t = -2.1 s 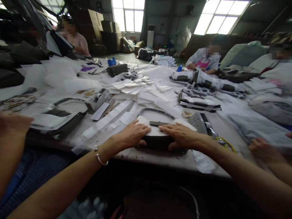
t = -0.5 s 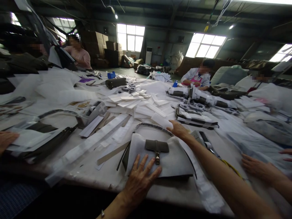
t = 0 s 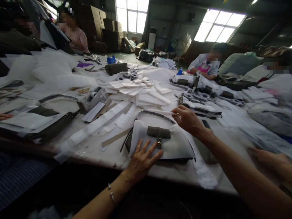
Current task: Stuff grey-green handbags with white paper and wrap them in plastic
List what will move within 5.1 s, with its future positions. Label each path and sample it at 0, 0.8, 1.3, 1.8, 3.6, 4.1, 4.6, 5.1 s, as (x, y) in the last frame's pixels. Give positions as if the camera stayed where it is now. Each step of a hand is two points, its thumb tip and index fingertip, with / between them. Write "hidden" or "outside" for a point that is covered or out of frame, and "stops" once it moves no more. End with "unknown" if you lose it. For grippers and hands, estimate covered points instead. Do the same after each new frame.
flat white foam pad: (176, 114) (161, 145) (162, 149) (162, 149) hidden hidden (159, 146) (158, 143)
white foam rod: hidden hidden hidden hidden hidden outside outside (118, 217)
left hand: (153, 159)/(162, 152) (152, 160)/(159, 153) (158, 154)/(159, 142) (158, 156)/(156, 144) (138, 189)/(144, 175) outside outside (91, 194)/(90, 182)
right hand: (173, 116)/(170, 114) (161, 157)/(156, 144) (164, 157)/(157, 146) (165, 158)/(158, 144) unknown

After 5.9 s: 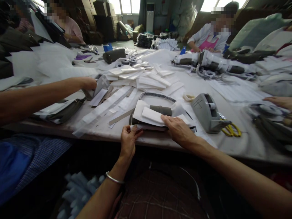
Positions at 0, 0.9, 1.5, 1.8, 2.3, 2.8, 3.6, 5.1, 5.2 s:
grey-green handbag with white wrapping: (160, 117) (160, 117) (160, 116) (160, 114) (156, 112) stops
flat white foam pad: (161, 118) (161, 121) (162, 120) (162, 116) (154, 113) (156, 116) (155, 114) (157, 117) (157, 116)
left hand: (136, 125)/(133, 127) (156, 128)/(164, 120) (164, 129)/(167, 121) (163, 124)/(167, 116) (161, 120)/(164, 114) (159, 122)/(163, 118) (158, 121)/(164, 116) (160, 124)/(165, 119) (161, 125)/(166, 120)
right hand: (167, 128)/(161, 117) (177, 126)/(168, 119) (177, 129)/(169, 121) (171, 131)/(168, 116) (168, 119)/(162, 111) (180, 103)/(178, 97) (189, 96)/(188, 95) (169, 136)/(167, 137) (171, 122)/(169, 122)

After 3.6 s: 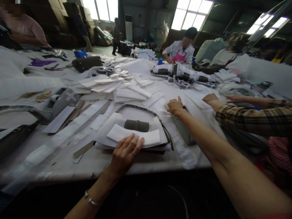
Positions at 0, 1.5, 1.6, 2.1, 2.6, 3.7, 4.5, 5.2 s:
left hand: (137, 145)/(143, 139) (141, 148)/(146, 141) stops
right hand: (169, 108)/(168, 106) (149, 169)/(148, 169) (150, 151)/(148, 151) (149, 123)/(150, 125) (152, 117)/(156, 117) (151, 120)/(150, 113) (148, 122)/(149, 116) (153, 133)/(154, 136)

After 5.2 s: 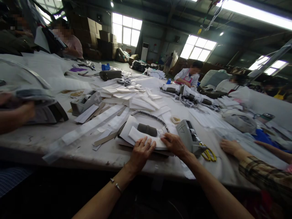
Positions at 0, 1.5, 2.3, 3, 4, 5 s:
piece of clear tape: (157, 183) (157, 183) (157, 183) (158, 184) (157, 143) (158, 143)
left hand: (152, 147)/(155, 142) (156, 151)/(162, 146) (156, 152)/(163, 146) (158, 152)/(164, 147) (159, 151)/(160, 138) (164, 156)/(163, 147)
right hand: (162, 138)/(162, 140) (159, 133)/(157, 129) (173, 165)/(167, 162) (168, 174)/(159, 172) (160, 140)/(158, 141) (158, 138)/(161, 138)

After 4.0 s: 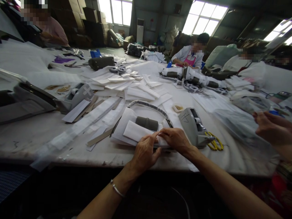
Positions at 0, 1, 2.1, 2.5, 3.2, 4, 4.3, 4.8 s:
strip of clear tape: hidden hidden (204, 131) (212, 128) (174, 134) (157, 125) hidden hidden
left hand: (159, 147)/(160, 133) (165, 151)/(164, 142) (163, 149)/(165, 140) (162, 147)/(164, 139) (165, 150)/(164, 139) stops
right hand: (160, 134)/(158, 135) (158, 131)/(162, 130) (204, 128)/(204, 132) (216, 129)/(216, 131) (178, 137)/(179, 139) (157, 130)/(158, 125) (160, 115)/(158, 110) (159, 123)/(155, 119)

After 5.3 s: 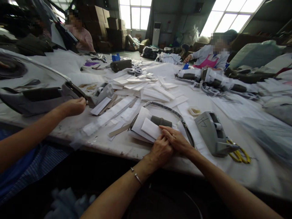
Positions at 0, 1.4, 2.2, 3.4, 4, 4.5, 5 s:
grey-green handbag with white wrapping: (160, 129) (160, 132) (161, 135) (162, 132) (163, 133) stops
flat white foam pad: (159, 133) (161, 135) (164, 138) stops
left hand: (176, 149)/(178, 141) (136, 129)/(137, 130) (138, 131)/(132, 124) (150, 120)/(149, 121) (145, 135)/(151, 130) (139, 140)/(147, 136) (141, 141)/(146, 134)
right hand: (165, 128)/(159, 125) (147, 142)/(146, 128) (155, 141)/(146, 131) (154, 142)/(146, 132) stops

